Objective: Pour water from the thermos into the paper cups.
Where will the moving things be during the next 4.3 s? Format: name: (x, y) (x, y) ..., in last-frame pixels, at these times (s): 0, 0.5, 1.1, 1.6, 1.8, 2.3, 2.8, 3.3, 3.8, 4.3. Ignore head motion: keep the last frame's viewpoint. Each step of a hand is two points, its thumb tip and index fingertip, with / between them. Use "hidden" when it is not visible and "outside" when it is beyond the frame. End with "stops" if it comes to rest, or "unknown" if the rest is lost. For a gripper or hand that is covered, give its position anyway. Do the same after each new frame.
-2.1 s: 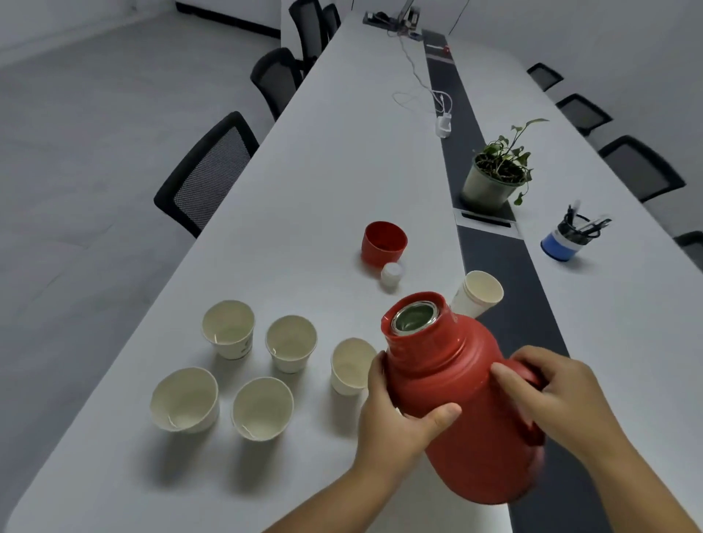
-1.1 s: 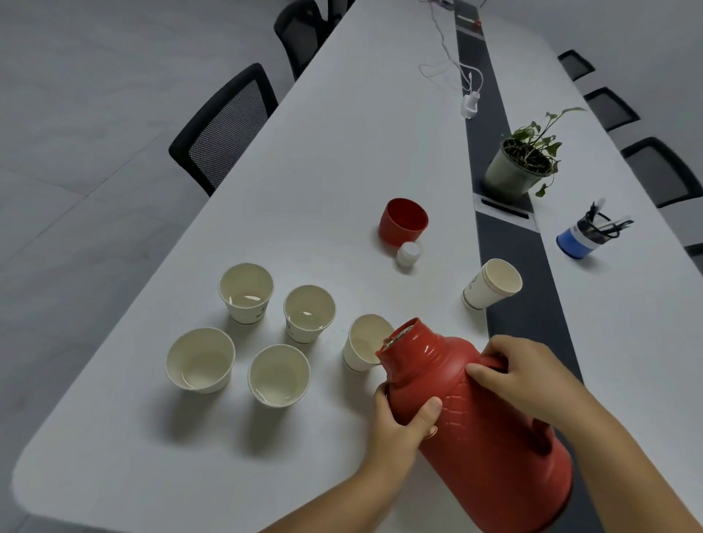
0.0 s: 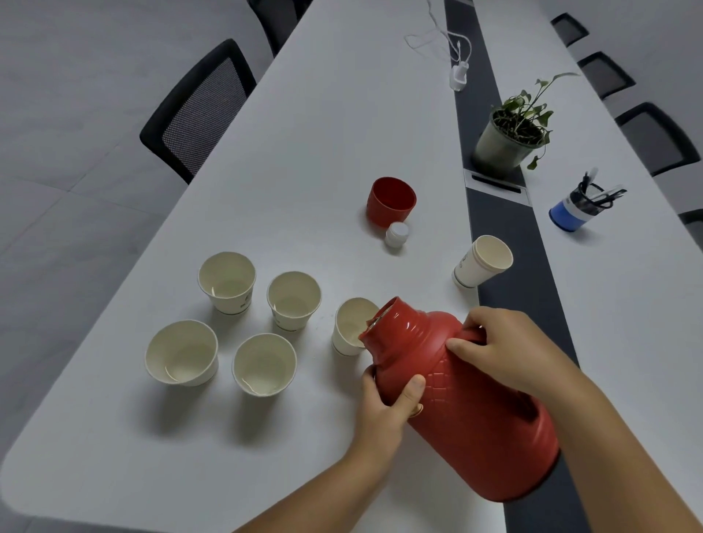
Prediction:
red thermos: (461, 400) (461, 398) (462, 398) (462, 397) (461, 397) (451, 383) (462, 299) (391, 229) (349, 217) (349, 220)
left hand: (430, 385)/(406, 356) (425, 379)/(406, 358) (426, 379)/(402, 354) (423, 378)/(401, 355) (423, 378)/(401, 353) (463, 405)/(394, 338) (488, 321)/(441, 246) (414, 232)/(384, 178) (372, 235)/(326, 181) (476, 286)/(463, 253)
right hand: (443, 332)/(456, 334) (442, 330)/(455, 334) (440, 329)/(454, 333) (440, 329)/(455, 334) (440, 329)/(456, 334) (489, 371)/(484, 363) (514, 310)/(503, 293) (423, 251)/(422, 244) (389, 239)/(389, 229) (502, 272)/(509, 257)

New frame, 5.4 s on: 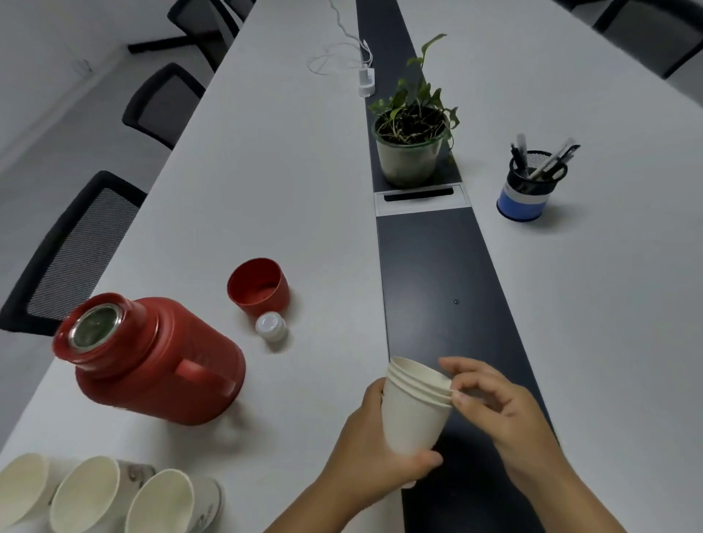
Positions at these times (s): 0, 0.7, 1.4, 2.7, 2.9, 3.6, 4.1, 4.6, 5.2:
red thermos: (154, 360) (154, 360) (154, 360) (154, 360) (154, 360) (127, 354) outside outside outside
white paper cup: (421, 376) (510, 399) (465, 455) outside stops
white paper cup: (418, 389) (381, 327) (375, 331) stops
white paper cup: (414, 420) (383, 353) (373, 348) stops
left hand: (444, 452)/(410, 372) (408, 356)/(369, 323) (345, 495)/(336, 468) outside (20, 502)/(46, 447) (73, 422)/(73, 326) outside outside outside
right hand: (446, 400)/(446, 407) (498, 405)/(527, 413) (435, 497)/(467, 435) outside (161, 505)/(193, 446) (151, 376)/(186, 376) outside outside outside

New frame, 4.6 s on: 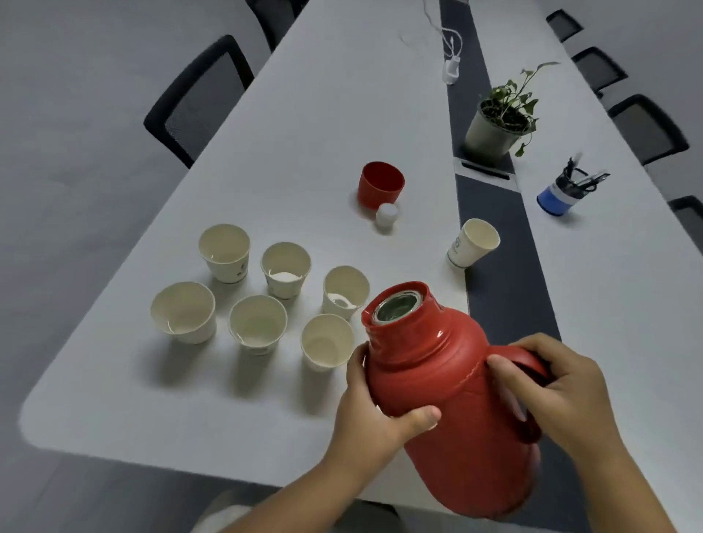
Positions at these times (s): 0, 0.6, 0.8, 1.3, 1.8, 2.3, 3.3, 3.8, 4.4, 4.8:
red thermos: (453, 398) (437, 422) (433, 424) (431, 420) (430, 419) (432, 420) (438, 424) (434, 420) (422, 397) (447, 343)
left hand: (445, 422)/(391, 341) (411, 438)/(371, 382) (400, 434)/(369, 385) (392, 423)/(370, 382) (394, 428)/(370, 378) (398, 426)/(370, 376) (398, 439)/(377, 383) (401, 432)/(374, 379) (432, 446)/(363, 360) (481, 394)/(418, 296)
right hand: (493, 367)/(489, 351) (439, 372)/(451, 376) (428, 362)/(441, 368) (416, 355)/(430, 364) (411, 351)/(428, 359) (410, 347)/(425, 353) (412, 345)/(428, 347) (407, 342)/(423, 344) (463, 373)/(456, 370) (506, 350)/(503, 329)

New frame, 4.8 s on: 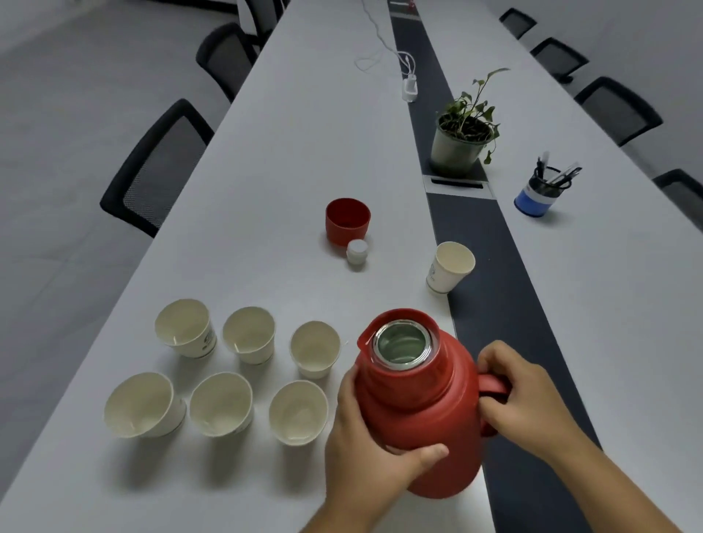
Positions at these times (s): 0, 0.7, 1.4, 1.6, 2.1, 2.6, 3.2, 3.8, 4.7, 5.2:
red thermos: (417, 401) (370, 250) stops
white paper cup: (455, 258) (455, 258) (455, 258) (463, 266) (491, 280) (542, 292) (533, 315) (416, 352) (380, 350) (380, 350)
white paper cup: (446, 276) (446, 276) (446, 276) (455, 282) (476, 301) (487, 276) (474, 273) stops
left hand: (453, 468)/(374, 358) (383, 276)/(359, 213) (445, 303)/(443, 291) (461, 297)/(437, 264) (493, 322)/(470, 288) (490, 301)/(477, 275) (475, 302)/(451, 270) (382, 428)/(366, 416) (409, 355)/(393, 337) (386, 276)/(354, 225)
right hand: (482, 400)/(473, 379) (411, 267)/(418, 253) (461, 289)/(463, 283) (469, 285)/(467, 281) (511, 290)/(500, 285) (544, 311)/(545, 312) (502, 333)/(543, 297) (404, 378)/(415, 325) (436, 334)/(441, 302) (404, 273)/(412, 273)

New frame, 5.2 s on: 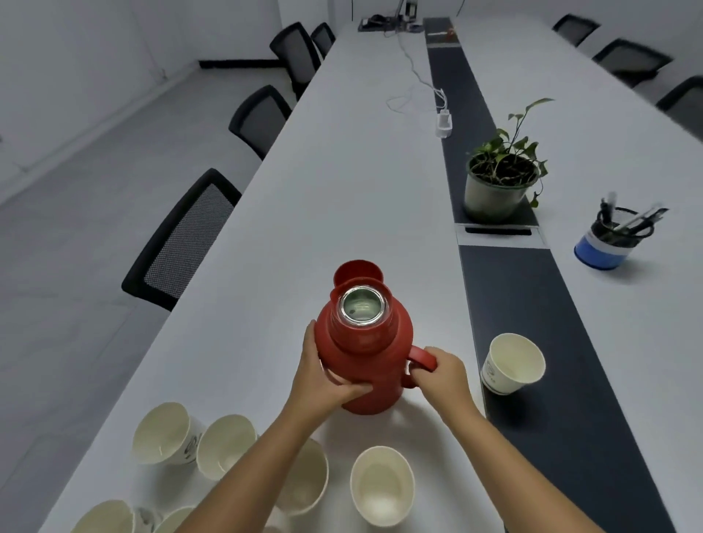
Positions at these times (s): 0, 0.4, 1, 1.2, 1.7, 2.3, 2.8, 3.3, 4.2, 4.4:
red thermos: (365, 346) (363, 345) outside outside outside outside outside outside outside outside
left hand: (377, 391)/(343, 321) (378, 399)/(335, 322) outside/(411, 462) outside/(430, 508) outside outside outside outside/(433, 526) outside/(438, 529) outside/(437, 528)
right hand: (412, 373)/(419, 377) (422, 367)/(433, 379) outside outside outside outside outside/(490, 528) (466, 522)/(476, 514) (460, 518)/(475, 518) (455, 519)/outside

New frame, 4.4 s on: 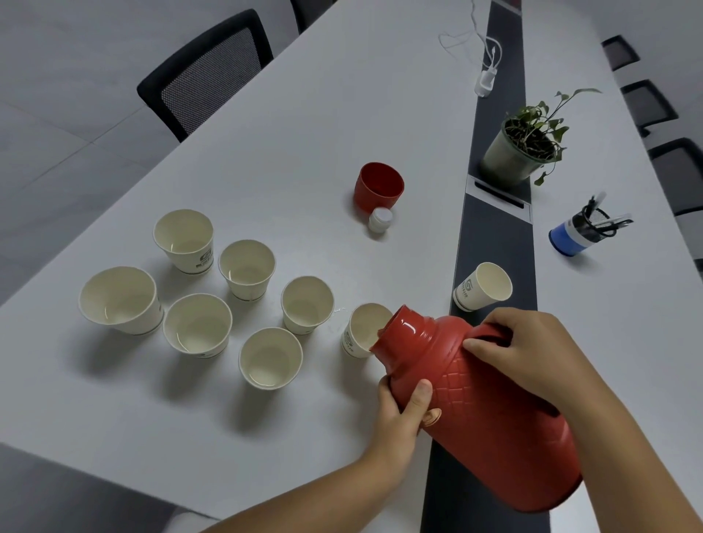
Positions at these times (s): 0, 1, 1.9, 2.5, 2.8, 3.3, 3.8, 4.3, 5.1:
red thermos: (477, 409) (477, 406) (470, 288) (441, 242) (448, 240) (445, 241) (451, 240) (436, 246) (436, 246)
white paper cup: (483, 287) (483, 287) (483, 287) (483, 287) (483, 287) (496, 309) (488, 335) (373, 407) (336, 390)
left hand: (447, 393)/(417, 362) (458, 403)/(414, 353) (496, 312)/(472, 245) (469, 264)/(443, 194) (473, 260)/(437, 197) (469, 261)/(431, 198) (472, 260)/(441, 196) (319, 424)/(319, 397) (299, 412)/(292, 386)
right hand: (458, 337)/(479, 344) (483, 362)/(496, 363) (506, 317)/(519, 316) (466, 278)/(468, 268) (528, 303)/(540, 290) (475, 321)/(527, 304) (462, 345)/(497, 327) (347, 437)/(379, 392) (397, 415)/(420, 374)

